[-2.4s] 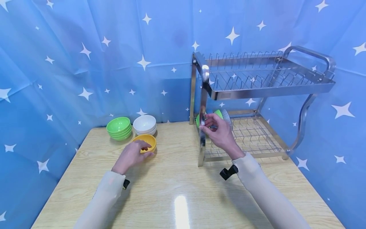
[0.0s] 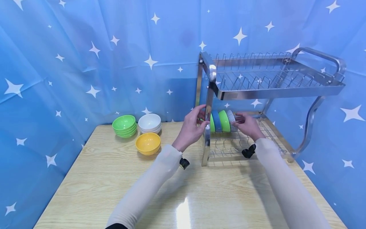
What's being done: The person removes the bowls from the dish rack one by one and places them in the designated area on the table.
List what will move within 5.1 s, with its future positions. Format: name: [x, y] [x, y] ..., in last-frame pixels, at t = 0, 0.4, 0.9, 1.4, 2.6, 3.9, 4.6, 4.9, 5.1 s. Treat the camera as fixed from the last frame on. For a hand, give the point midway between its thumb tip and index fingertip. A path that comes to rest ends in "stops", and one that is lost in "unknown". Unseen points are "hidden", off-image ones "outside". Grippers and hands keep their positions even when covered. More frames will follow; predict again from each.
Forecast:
blue and white patterned bowl: [232, 120] [231, 120] [232, 120] [236, 120] [238, 112] [234, 114] [232, 122] [223, 126] [214, 130]
left hand: [213, 114] [213, 114] [213, 114] [213, 114] [214, 115] [213, 114] [205, 114] [201, 121] [201, 130]
right hand: [238, 119] [237, 122] [238, 122] [243, 120] [248, 112] [248, 121] [248, 131] [243, 136] [238, 140]

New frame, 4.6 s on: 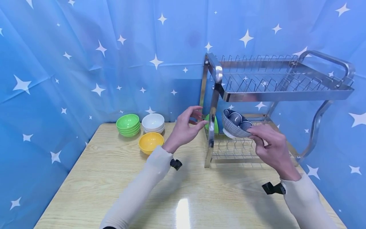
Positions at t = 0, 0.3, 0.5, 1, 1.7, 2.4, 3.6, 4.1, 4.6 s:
blue and white patterned bowl: [237, 124] [229, 128] [220, 131] [204, 139] [197, 140] [177, 128] [128, 134] [126, 142] [128, 145]
left hand: [210, 115] [206, 122] [206, 131] [203, 154] [199, 157] [178, 142] [134, 146] [133, 154] [132, 157]
right hand: [254, 133] [248, 139] [243, 142] [226, 149] [217, 149] [221, 122] [216, 120] stops

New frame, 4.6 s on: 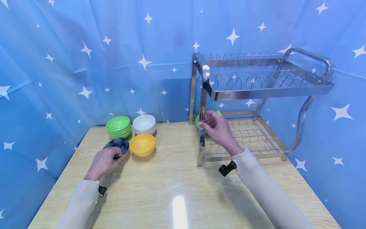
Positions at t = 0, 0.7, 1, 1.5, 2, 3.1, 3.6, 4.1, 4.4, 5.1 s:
green plastic bowl: [218, 114] [218, 114] [218, 114] [218, 114] [218, 114] [218, 114] [214, 121] [214, 121] [216, 121] [219, 116]
left hand: [123, 160] [128, 151] [132, 142] [154, 137] [176, 132] [207, 117] [209, 119] stops
right hand: [205, 120] [206, 120] [206, 120] [205, 120] [205, 121] [222, 112] [225, 118] [225, 121] [227, 121] [233, 117]

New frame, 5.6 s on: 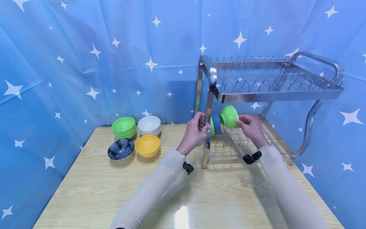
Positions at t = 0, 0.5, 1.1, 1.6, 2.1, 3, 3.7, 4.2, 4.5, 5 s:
green plastic bowl: [229, 117] [227, 118] [229, 124] [233, 130] [224, 137] [200, 142] [172, 123] [148, 110] [137, 109] [125, 116]
left hand: [214, 122] [214, 123] [214, 123] [211, 123] [203, 134] [197, 156] [172, 136] [151, 120] [141, 116] [130, 121]
right hand: [241, 119] [240, 122] [242, 131] [246, 139] [241, 146] [216, 152] [215, 129] [215, 120] [213, 120] [212, 123]

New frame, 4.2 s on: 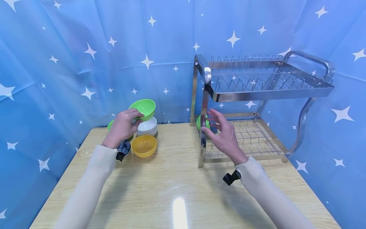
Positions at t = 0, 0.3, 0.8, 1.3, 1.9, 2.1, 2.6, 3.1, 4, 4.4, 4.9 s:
green plastic bowl: [143, 110] [132, 109] [120, 116] [121, 121] [123, 123] [123, 123] [120, 123] stops
left hand: [147, 120] [137, 116] [126, 122] [128, 127] [131, 129] [132, 128] [136, 120] [151, 118] [191, 121] [203, 120] [209, 115]
right hand: [210, 119] [209, 119] [207, 122] [207, 122] [207, 123] [207, 123] [207, 123] [207, 123] [207, 123] [213, 120] [220, 118]

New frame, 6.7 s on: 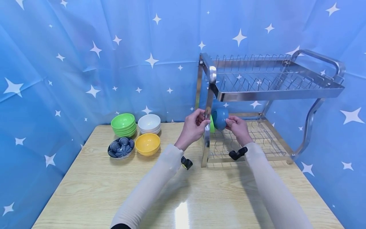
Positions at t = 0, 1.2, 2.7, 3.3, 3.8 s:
solid blue bowl: [220, 118] [223, 120] [210, 139] [194, 148] [187, 146]
left hand: [214, 118] [214, 119] [203, 141] [195, 163] [189, 161]
right hand: [231, 118] [236, 124] [233, 147] [215, 154] [205, 152]

